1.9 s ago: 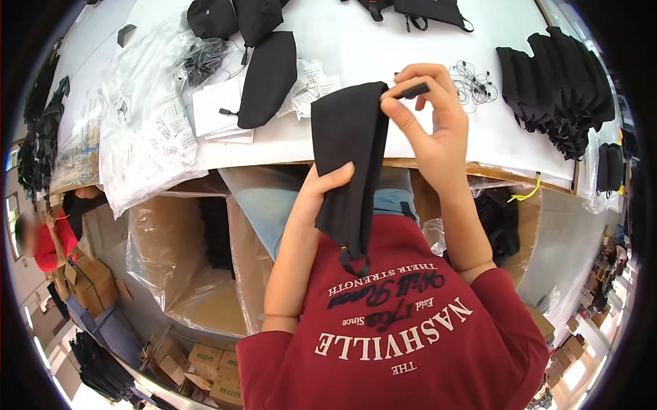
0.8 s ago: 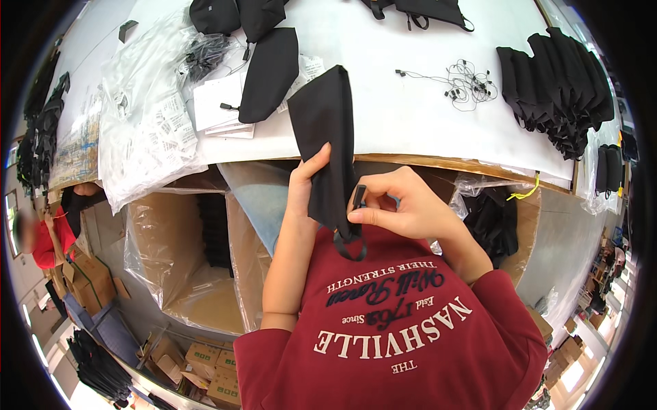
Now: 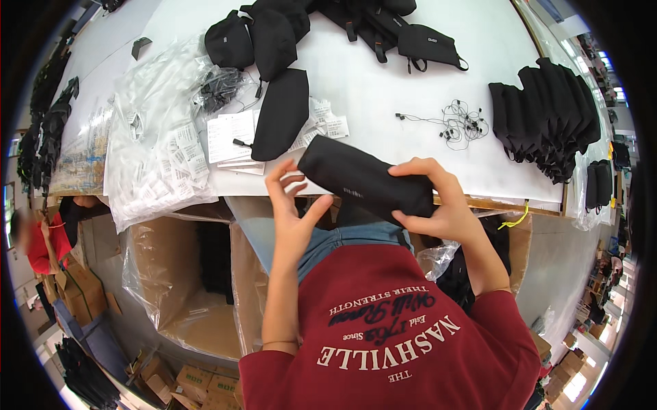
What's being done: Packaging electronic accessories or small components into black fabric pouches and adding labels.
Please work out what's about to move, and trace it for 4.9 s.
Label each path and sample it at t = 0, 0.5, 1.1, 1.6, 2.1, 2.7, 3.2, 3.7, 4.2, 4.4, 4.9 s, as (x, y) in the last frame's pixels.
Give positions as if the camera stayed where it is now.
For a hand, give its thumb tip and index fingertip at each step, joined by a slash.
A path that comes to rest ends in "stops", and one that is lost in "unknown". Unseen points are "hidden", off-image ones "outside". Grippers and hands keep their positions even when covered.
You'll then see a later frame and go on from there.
black zippered pouch: (365, 182) (382, 195) hidden (579, 107) (590, 109) (590, 109) (590, 109) hidden hidden hidden hidden
black and white hang tag: hidden hidden hidden hidden (223, 129) (220, 135) (198, 153) (287, 169) (331, 175) (333, 177) (353, 210)
black tag string: hidden hidden hidden hidden hidden (451, 107) (474, 91) (373, 137) (349, 150) (349, 152) (365, 180)
left hand: (331, 195)/(287, 160) (339, 201)/(339, 178) (299, 177)/(307, 178) (300, 172)/(310, 172) (231, 147)/(207, 135) (222, 138)/(199, 134) (186, 157)/(178, 152) (306, 175)/(281, 151) (341, 166)/(329, 165) (344, 169)/(331, 167) (342, 186)/(352, 185)
right hand: (399, 212)/(392, 169) (424, 196)/(412, 174) unknown

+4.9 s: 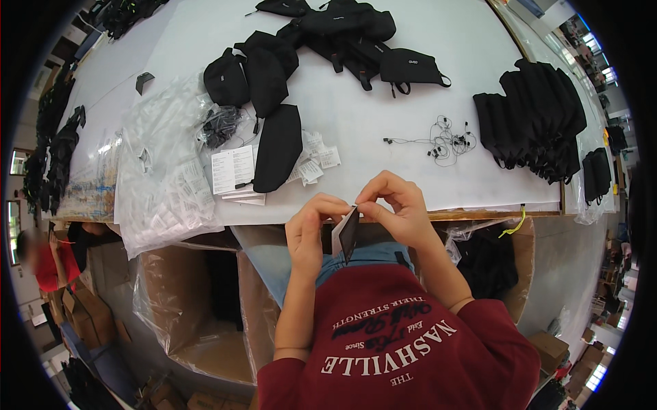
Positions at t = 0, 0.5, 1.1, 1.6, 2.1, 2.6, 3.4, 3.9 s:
black zippered pouch: (278, 148) (278, 148) (272, 141) (314, 160) (311, 170) (310, 174) stops
black and white hang tag: (346, 234) (344, 240) (349, 221) (380, 214) (387, 194) (377, 194) (355, 218) (353, 212)
black tag string: (355, 206) (350, 212) (361, 209) (387, 199) (362, 197) (348, 219) (357, 218) (358, 223)
left hand: (334, 213)/(343, 211) (347, 215)/(347, 213) (275, 179)/(260, 167) (322, 178)/(320, 157) (348, 210)/(341, 205) (337, 224)/(335, 218) (344, 222)/(345, 223) (354, 228)/(353, 232)
right hand: (359, 208)/(360, 200) (355, 217)/(358, 212) (362, 225)/(371, 225) (387, 214)/(394, 216) (364, 209)/(369, 208) (348, 222)/(351, 220) (367, 213)/(369, 209) (360, 215)/(360, 208)

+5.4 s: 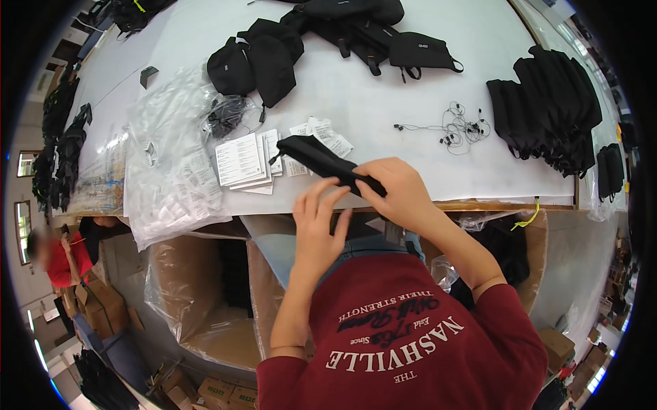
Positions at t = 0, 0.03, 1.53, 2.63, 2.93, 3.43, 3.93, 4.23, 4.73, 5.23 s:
black zippered pouch: (328, 164) (326, 170) (328, 174) (375, 244) (372, 230) (373, 236) (363, 247) (368, 229) (353, 182) (314, 180)
black and white hang tag: hidden hidden (395, 214) (417, 155) (440, 140) hidden hidden hidden hidden hidden
black tag string: hidden hidden (382, 185) (430, 199) (429, 183) hidden hidden hidden hidden hidden
small white desiccant packet: hidden hidden hidden hidden hidden hidden (314, 155) (316, 153) (364, 181) hidden
left hand: (357, 216)/(354, 203) (345, 207)/(343, 193) (349, 196)/(334, 153) (375, 264)/(369, 247) (358, 260)/(351, 246) (362, 248)/(360, 240) (324, 170)/(320, 152) (325, 159)/(322, 149) (334, 169)/(304, 137) (309, 186)/(310, 170)
right hand: (358, 191)/(357, 176) (362, 191)/(362, 178) (374, 220)/(388, 213) (427, 154)/(417, 170) (445, 141)/(443, 161) (377, 243)/(397, 235) (384, 261)/(397, 251) (388, 247)/(401, 237) (379, 208)/(392, 199) (388, 172)/(374, 180)

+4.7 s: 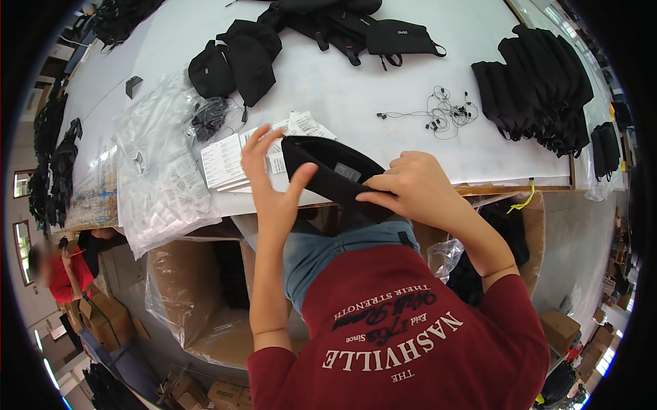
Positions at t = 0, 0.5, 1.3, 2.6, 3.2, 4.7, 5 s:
black zippered pouch: (335, 174) (296, 174) (280, 181) (299, 181) (353, 202) (574, 72) (582, 68)
left hand: (314, 162)/(282, 133) (292, 181)/(293, 165) (286, 185)/(268, 170) (291, 178)/(305, 168) (312, 230)/(265, 185) (219, 166)/(190, 161) (215, 170)/(188, 166)
right hand: (365, 199)/(378, 189) (370, 161)/(357, 171) (369, 199)/(347, 188) (355, 231)/(350, 219) (386, 210)/(372, 173) (588, 89)/(588, 88) (541, 93)/(540, 88)

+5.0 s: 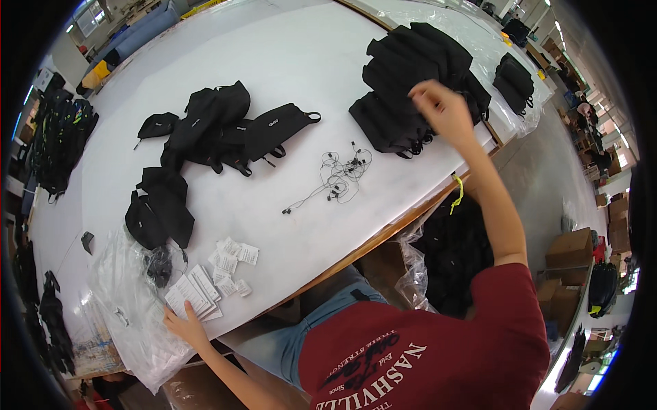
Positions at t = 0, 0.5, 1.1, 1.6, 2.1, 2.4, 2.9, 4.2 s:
black and white hang tag: (182, 296) (178, 303) (203, 327) (202, 329) (267, 307) (280, 306) (278, 307) (287, 318)
black tag string: hidden (302, 201) (278, 190) (311, 232) (290, 236) (283, 294) (281, 295) (289, 306)
left hand: (184, 302)/(162, 304) (180, 308)/(165, 312) (192, 334)/(180, 332) (211, 323)/(197, 318) (275, 304)/(268, 296) (281, 304)/(279, 305) (283, 304)/(265, 297) (280, 317)/(281, 310)
right hand: (416, 100)/(414, 94) (301, 205)/(301, 199) (287, 190)/(292, 185) (320, 230)/(317, 217) (292, 245)/(296, 244) (290, 296)/(291, 290) (286, 293)/(284, 287) (294, 305)/(293, 299)

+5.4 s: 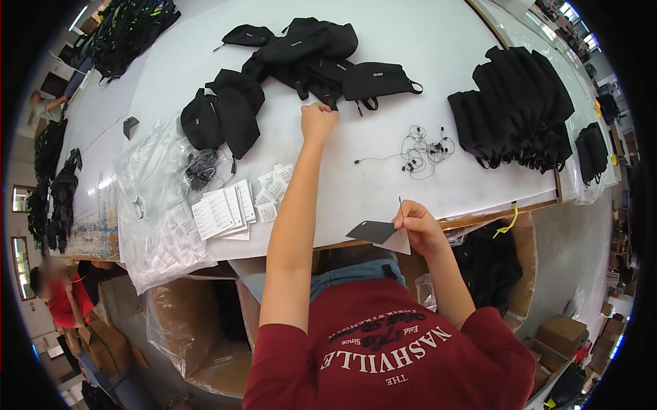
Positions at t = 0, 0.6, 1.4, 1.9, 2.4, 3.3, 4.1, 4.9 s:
black and white hang tag: (380, 235) (382, 210) (358, 227) (351, 236) (360, 226) (365, 245) hidden hidden
black tag string: (401, 213) (364, 185) (347, 215) (340, 219) (344, 217) (351, 246) hidden hidden
black zippered pouch: (320, 86) (340, 164) (331, 181) (331, 181) (331, 181) (331, 181) (345, 218) (325, 244)
left hand: (336, 115)/(325, 115) (354, 192)/(354, 184) (316, 206)/(316, 206) (329, 217)/(333, 218) (336, 215)/(339, 217) (349, 237)/(337, 224) (336, 233)/(338, 216) (320, 255)/(320, 245)
right hand: (402, 220)/(401, 222) (369, 191)/(367, 192) (366, 214)/(364, 207) (347, 214)/(347, 206) (348, 212)/(350, 213) (349, 238)/(354, 240) (372, 219)/(367, 211) (336, 236)/(334, 230)

